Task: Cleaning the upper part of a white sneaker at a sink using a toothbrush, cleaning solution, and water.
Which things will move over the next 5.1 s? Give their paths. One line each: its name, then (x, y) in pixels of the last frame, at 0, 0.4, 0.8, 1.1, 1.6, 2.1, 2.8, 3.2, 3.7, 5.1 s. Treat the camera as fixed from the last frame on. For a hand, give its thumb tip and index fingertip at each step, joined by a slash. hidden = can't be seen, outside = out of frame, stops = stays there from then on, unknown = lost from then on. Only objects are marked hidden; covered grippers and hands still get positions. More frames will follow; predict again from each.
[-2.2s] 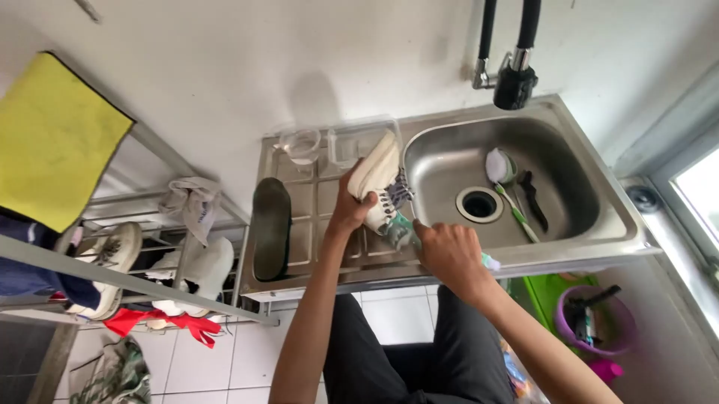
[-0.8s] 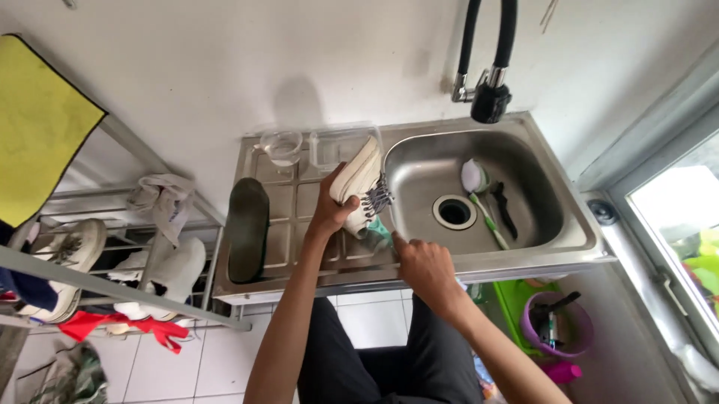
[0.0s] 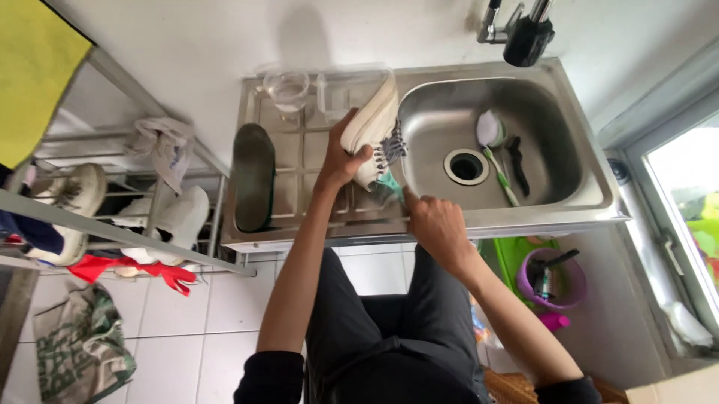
white sneaker with dark laces: (376, 132) (373, 135) (377, 131) (379, 132) (377, 133) (374, 133) (369, 131) (369, 133) (372, 133) (399, 131)
teal long-handled brush: (407, 199) (408, 198) (408, 195) (411, 198) (411, 201) (408, 201) (406, 199) (405, 200) (398, 202) (439, 191)
left hand: (374, 147)/(377, 109) (370, 149)/(369, 114) (375, 139)/(379, 114) (376, 145)/(380, 124) (376, 146)/(363, 110) (373, 142)/(376, 115) (368, 143)/(372, 117) (368, 142)/(372, 113) (373, 145)/(375, 112) (428, 116)/(396, 112)
right hand: (414, 216)/(404, 192) (413, 221)/(407, 197) (415, 211)/(409, 191) (415, 207)/(412, 189) (417, 216)/(411, 188) (415, 211)/(406, 195) (414, 209)/(404, 193) (413, 211)/(403, 193) (397, 218)/(388, 190) (425, 190)/(422, 166)

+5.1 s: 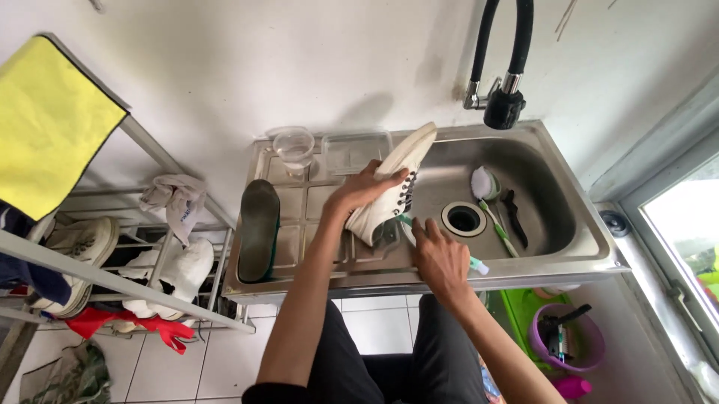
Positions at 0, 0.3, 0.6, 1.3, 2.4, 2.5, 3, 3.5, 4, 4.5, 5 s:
white sneaker with dark laces: (390, 189) (388, 200) (394, 203) (380, 179) (400, 190) (395, 190) (397, 190) (396, 190) (391, 186) stops
teal long-handled brush: (433, 244) (434, 245) (431, 251) (420, 232) (417, 254) (429, 246) (434, 242) (430, 246) (422, 252) stops
left hand: (413, 175)/(387, 171) (403, 192)/(379, 191) (390, 199)/(382, 176) (358, 213)/(358, 176) (370, 220)/(374, 185) (369, 220)/(372, 186) (361, 212)/(373, 185) (357, 208)/(371, 183) (374, 219)/(367, 183) (380, 220)/(367, 183) (372, 215)/(363, 183)
right hand: (419, 243)/(414, 220) (427, 244)/(415, 237) (424, 244)/(409, 238) (419, 239)/(406, 223) (412, 256)/(409, 264) (422, 248)/(418, 250) (426, 241)/(423, 245) (420, 245)/(420, 246) (413, 253)/(409, 253) (424, 250)/(426, 251) (422, 252)/(421, 256)

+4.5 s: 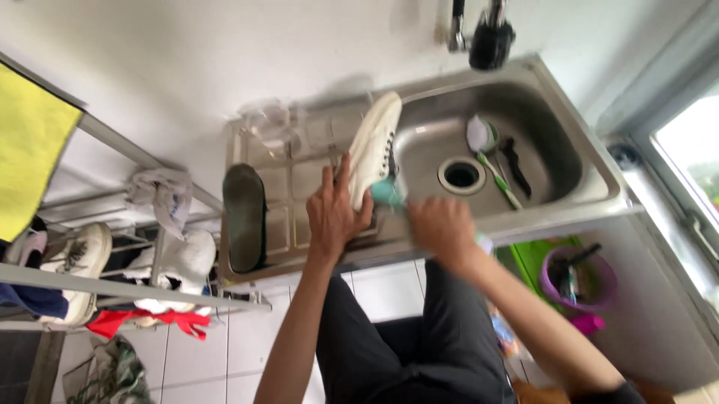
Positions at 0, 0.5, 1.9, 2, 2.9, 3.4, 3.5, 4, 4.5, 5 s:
white sneaker with dark laces: (374, 151) (371, 149) (377, 167) (376, 164) (376, 157) (369, 156) stops
teal long-handled brush: (425, 215) (424, 218) (383, 220) (399, 207) (385, 204) (384, 204) (405, 202) (397, 187) (403, 183) (385, 191)
left hand: (367, 193)/(348, 154) (359, 188)/(344, 155) (318, 189)/(331, 161) (316, 185)/(330, 157) (316, 173)/(326, 147) (313, 179)/(321, 149) (320, 181)/(323, 150) (341, 184)/(327, 148) (333, 179)/(319, 148) (339, 177)/(323, 147)
right hand: (421, 216)/(423, 217) (418, 219)/(418, 223) (376, 222)/(380, 222) (396, 214)/(402, 217) (375, 211)/(385, 213) (373, 207)/(399, 206) (393, 207)/(416, 203) (398, 202)/(402, 186) (425, 189)/(417, 185) (394, 196)/(387, 187)

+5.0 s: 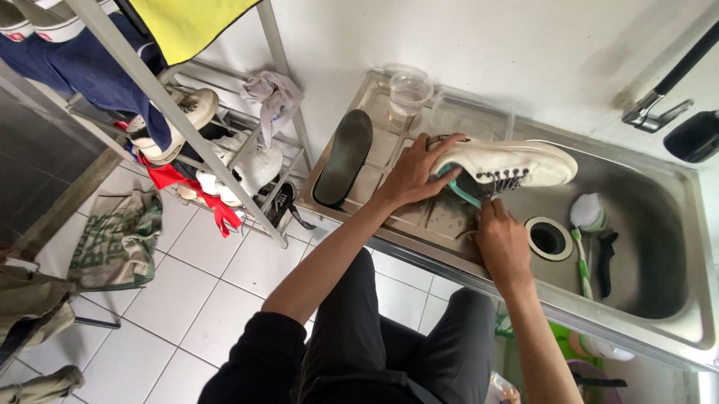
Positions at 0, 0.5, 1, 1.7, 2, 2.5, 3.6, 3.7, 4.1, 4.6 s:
teal long-handled brush: (483, 206) (495, 210) (513, 210) (484, 221) (484, 221) (484, 221) (483, 209) (487, 211) (464, 231) (500, 223)
left hand: (459, 170)/(463, 135) (452, 175)/(457, 136) (450, 171)/(459, 137) (451, 178)/(460, 138) (453, 181)/(462, 140) (454, 179)/(463, 139) (451, 166)/(464, 139) (451, 168)/(465, 140) (456, 173)/(469, 143) (463, 190)/(465, 146)
right hand: (487, 216)/(485, 205) (510, 220)/(494, 205) (537, 229)/(521, 206) (373, 275)/(353, 237) (368, 298)/(341, 278) (498, 241)/(507, 220) (494, 224)/(478, 207) (488, 226)/(478, 212) (463, 243)/(467, 219) (503, 236)/(501, 227)

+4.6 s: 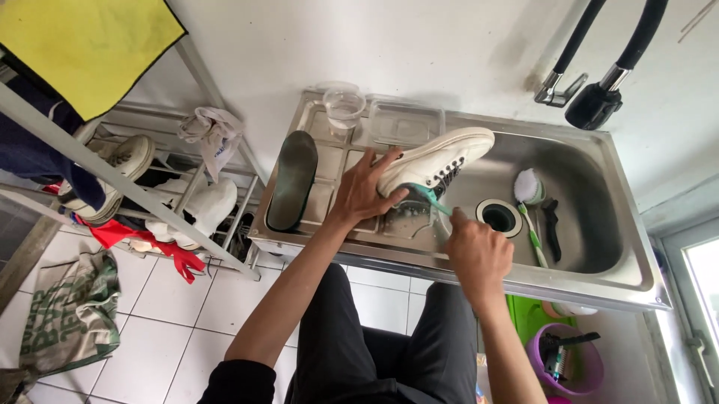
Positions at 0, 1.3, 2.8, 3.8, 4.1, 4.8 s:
white sneaker with dark laces: (435, 166) (422, 163) (403, 183) (419, 168) (412, 170) (422, 172)
teal long-handled brush: (451, 213) (453, 211) (411, 218) (415, 201) (425, 207) (418, 194)
left hand: (408, 189)/(402, 148) (411, 177)/(397, 135) (341, 160)/(357, 148) (355, 138)/(376, 128) (350, 140)/(369, 127) (364, 138)/(381, 127)
right hand: (455, 225)/(453, 217) (452, 214)/(442, 204) (402, 216)/(415, 223) (408, 192)/(424, 208) (423, 202)/(442, 219) (409, 188)/(427, 203)

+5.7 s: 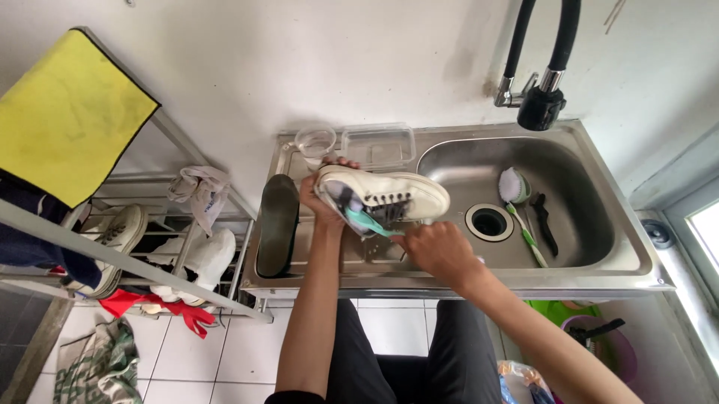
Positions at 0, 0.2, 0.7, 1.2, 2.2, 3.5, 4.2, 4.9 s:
white sneaker with dark laces: (382, 198) (391, 199) (378, 197) (378, 197) (394, 220) (376, 210) (372, 196) (364, 179)
teal long-handled brush: (404, 237) (385, 223) (403, 242) (406, 247) (428, 197) (433, 190) (455, 201) (466, 207)
left hand: (311, 178)/(331, 161) (320, 178)/(341, 162) (312, 180)/(328, 163) (313, 181)/(326, 167) (346, 220)/(369, 212) (322, 184)/(352, 166) (341, 186)/(305, 179) (346, 180)/(301, 181)
right hand: (398, 241)/(418, 247) (370, 221)/(392, 229) (393, 246)/(415, 255) (401, 255)/(421, 263) (405, 224)/(430, 212) (426, 205)/(451, 179) (463, 213)/(460, 206) (472, 221)/(469, 212)

